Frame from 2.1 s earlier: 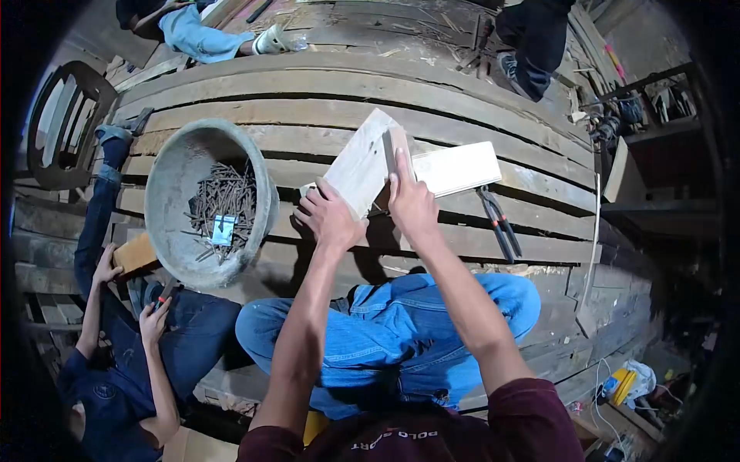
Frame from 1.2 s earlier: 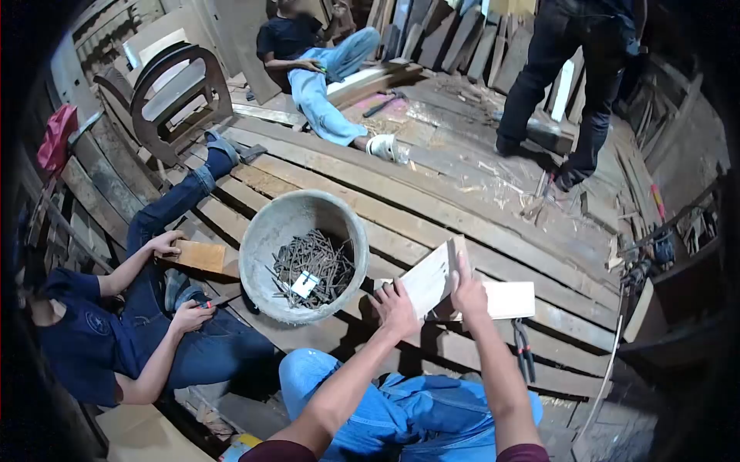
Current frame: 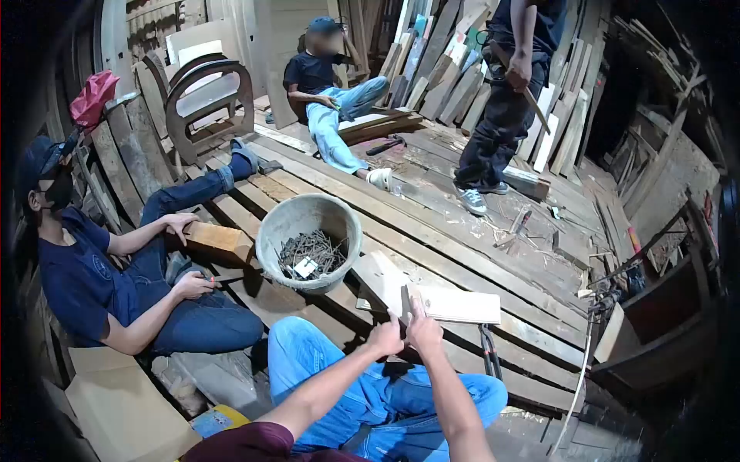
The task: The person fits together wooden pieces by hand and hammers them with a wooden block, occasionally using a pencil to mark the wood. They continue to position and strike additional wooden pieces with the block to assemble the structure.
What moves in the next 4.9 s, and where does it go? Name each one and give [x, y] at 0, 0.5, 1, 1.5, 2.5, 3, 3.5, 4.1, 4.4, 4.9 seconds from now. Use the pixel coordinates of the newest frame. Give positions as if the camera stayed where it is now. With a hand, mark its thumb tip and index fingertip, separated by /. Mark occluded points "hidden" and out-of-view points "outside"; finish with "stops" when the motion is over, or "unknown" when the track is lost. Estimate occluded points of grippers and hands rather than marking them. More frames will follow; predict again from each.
short wide pale wooden block: [385, 285] [393, 293] [398, 292] [414, 290] [402, 301] [400, 300] [399, 300] [403, 298] stops
narrow wooden stick with sandpaper: [414, 308] [429, 321] [431, 319] [430, 316] [425, 318] [425, 319] [425, 318] [419, 313] [420, 306] [420, 297]
left hand: [401, 339]/[386, 311] [375, 307]/[397, 269] [378, 303]/[400, 271] [401, 313]/[390, 276] [392, 305]/[374, 280] [387, 304]/[366, 279] [384, 320]/[367, 276] [389, 320]/[375, 277] [394, 317]/[377, 277] [402, 318]/[383, 278]
right hand: [410, 317]/[416, 297] [424, 329]/[432, 309] [427, 329]/[438, 311] [426, 327]/[440, 308] [420, 333]/[437, 315] [420, 335]/[437, 315] [422, 336]/[434, 311] [413, 330]/[423, 306] [410, 319]/[423, 299] [407, 311]/[423, 291]

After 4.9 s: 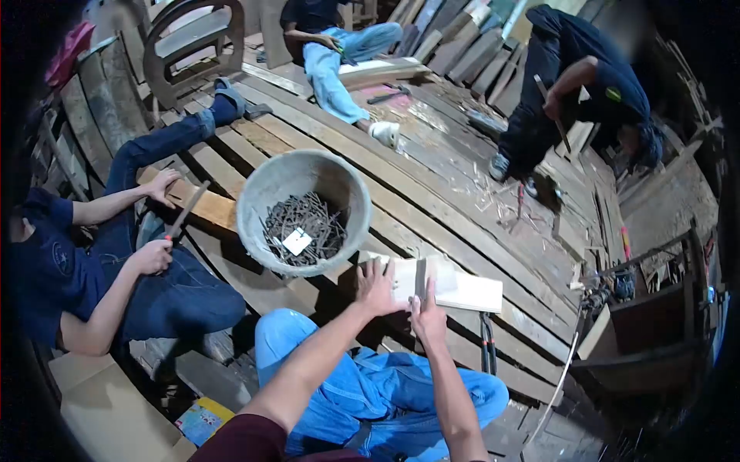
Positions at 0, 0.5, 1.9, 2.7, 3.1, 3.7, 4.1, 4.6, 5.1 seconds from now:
narrow wooden stick with sandpaper: [430, 285] [426, 309] [443, 313] [434, 306] [486, 283] [437, 301] [428, 311] stops
left hand: [407, 307]/[389, 258] [403, 306]/[390, 256] [403, 308]/[392, 257] [404, 308]/[392, 258] [404, 309]/[391, 259] [401, 303]/[401, 272] [400, 312]/[399, 288] [386, 290]/[375, 274] [398, 281]/[378, 266]
right hand: [414, 300]/[434, 278] [424, 317]/[419, 321] [427, 324]/[422, 332] [419, 324]/[418, 331] [464, 307]/[460, 309] [421, 320]/[421, 325] [412, 327]/[417, 330] [405, 329]/[411, 333] [410, 326]/[415, 329]

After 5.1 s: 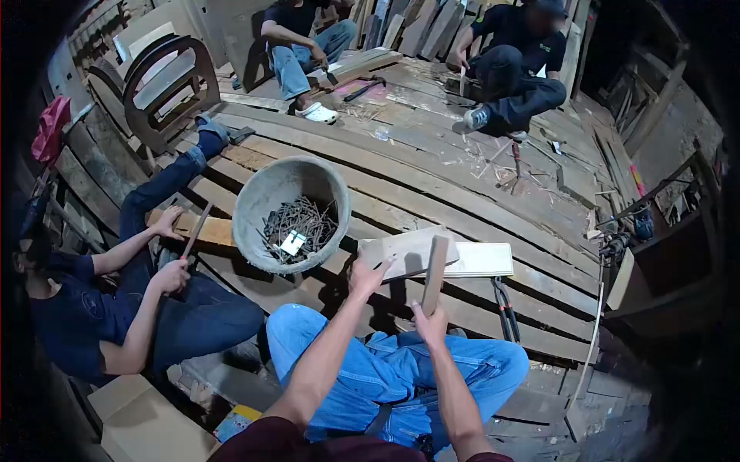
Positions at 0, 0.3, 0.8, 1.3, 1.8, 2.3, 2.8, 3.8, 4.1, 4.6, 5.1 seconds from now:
short wide pale wooden block: [408, 253] [407, 253] [408, 252] [407, 253] [410, 252] [409, 253] [414, 251] [400, 237] [406, 241] [416, 243] [411, 247]
narrow wooden stick with sandpaper: [434, 281] [435, 280] [430, 280] [439, 279] [430, 283] [436, 279] [418, 276] [456, 277] [455, 274] [424, 258] [451, 272]
left hand: [392, 261]/[372, 251] [392, 265]/[371, 252] [400, 281]/[379, 242] [400, 281]/[381, 243] [400, 281]/[382, 244] [396, 284]/[374, 238] [397, 280]/[376, 232] [411, 228]/[442, 200] [382, 239]/[424, 184] [395, 247]/[405, 175] [397, 267]/[370, 211]
right hand: [415, 303]/[422, 305] [415, 304]/[421, 306] [415, 302]/[424, 304] [420, 300]/[425, 306] [416, 305]/[425, 309] [424, 298]/[430, 303] [420, 298]/[426, 294] [450, 288]/[440, 293] [446, 290]/[438, 294] [422, 282]/[422, 275] [445, 283]/[436, 290]

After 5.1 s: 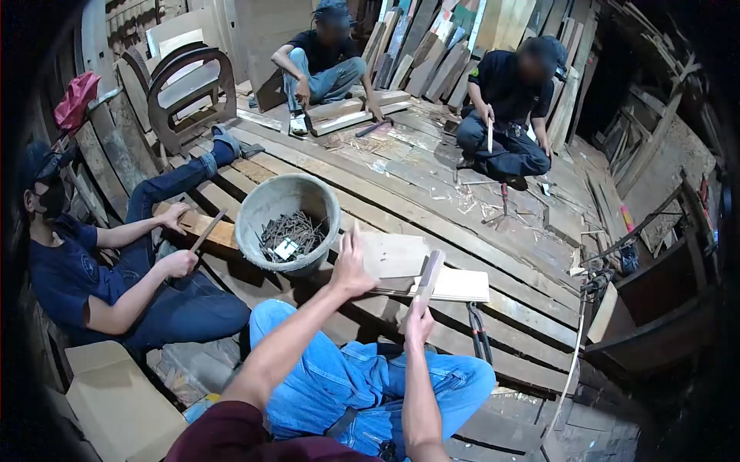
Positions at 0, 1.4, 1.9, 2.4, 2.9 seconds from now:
short wide pale wooden block: [387, 258] [376, 267] [372, 266] [372, 267] [380, 266]
narrow wooden stick with sandpaper: [424, 289] [400, 287] [403, 278] [405, 290] [449, 268]
left hand: [374, 275]/[354, 223] [375, 289]/[348, 249] [370, 284]/[350, 249] [379, 291]/[344, 248] [379, 293]/[348, 249]
right hand: [418, 298]/[410, 305] [395, 309]/[409, 295] [392, 307]/[394, 303] [391, 317]/[390, 320] [422, 308]/[417, 285]

